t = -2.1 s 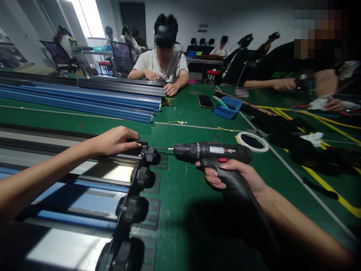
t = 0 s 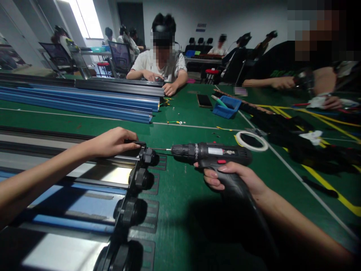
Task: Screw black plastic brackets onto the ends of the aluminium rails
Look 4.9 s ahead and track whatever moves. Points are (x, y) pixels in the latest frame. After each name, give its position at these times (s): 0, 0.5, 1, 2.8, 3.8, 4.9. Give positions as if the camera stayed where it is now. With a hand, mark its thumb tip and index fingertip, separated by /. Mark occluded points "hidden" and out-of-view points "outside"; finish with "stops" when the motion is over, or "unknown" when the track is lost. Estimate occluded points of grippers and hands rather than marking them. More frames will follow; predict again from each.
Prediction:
left hand: (139, 147)/(133, 150) (140, 146)/(133, 151) (141, 145)/(133, 151) (141, 146)/(132, 151) (141, 146)/(133, 151) (145, 158)/(146, 145)

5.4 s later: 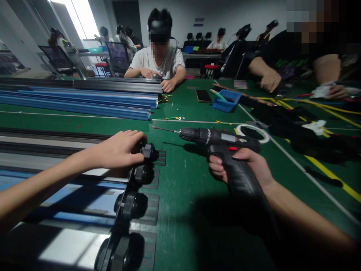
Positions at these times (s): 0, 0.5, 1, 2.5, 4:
black cordless drill: (228, 149) (227, 157) (224, 159) (222, 160) (220, 162)
left hand: (145, 154)/(144, 144) (144, 155)/(147, 141) (142, 158)/(147, 135) (137, 157)/(145, 135) (137, 156)/(144, 135)
right hand: (233, 157)/(219, 159) (235, 157)/(217, 163) (232, 161)/(215, 172) (229, 168)/(212, 178) (223, 168)/(215, 178)

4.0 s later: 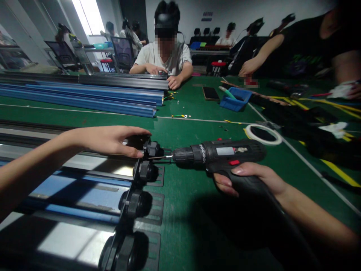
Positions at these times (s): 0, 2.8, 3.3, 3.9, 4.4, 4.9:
black cordless drill: (231, 163) (234, 163) (234, 162) (234, 162) (236, 166) (260, 186)
left hand: (143, 153)/(149, 132) (143, 155)/(148, 140) (144, 157)/(148, 140) (144, 158)/(149, 140) (157, 169)/(159, 132) (142, 184)/(128, 172)

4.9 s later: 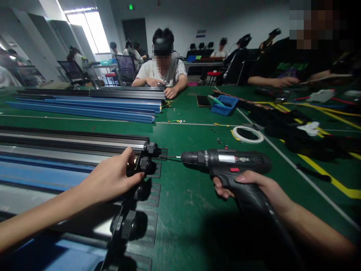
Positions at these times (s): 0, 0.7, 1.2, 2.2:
black cordless drill: (232, 170) (239, 169) (251, 165) (267, 158)
left hand: (143, 173)/(132, 165) (139, 171)/(134, 163) (138, 163)/(129, 166) (215, 140)/(219, 138)
right hand: (234, 176)/(216, 182) (241, 174)/(221, 180) (248, 166)/(231, 158) (271, 152)/(255, 146)

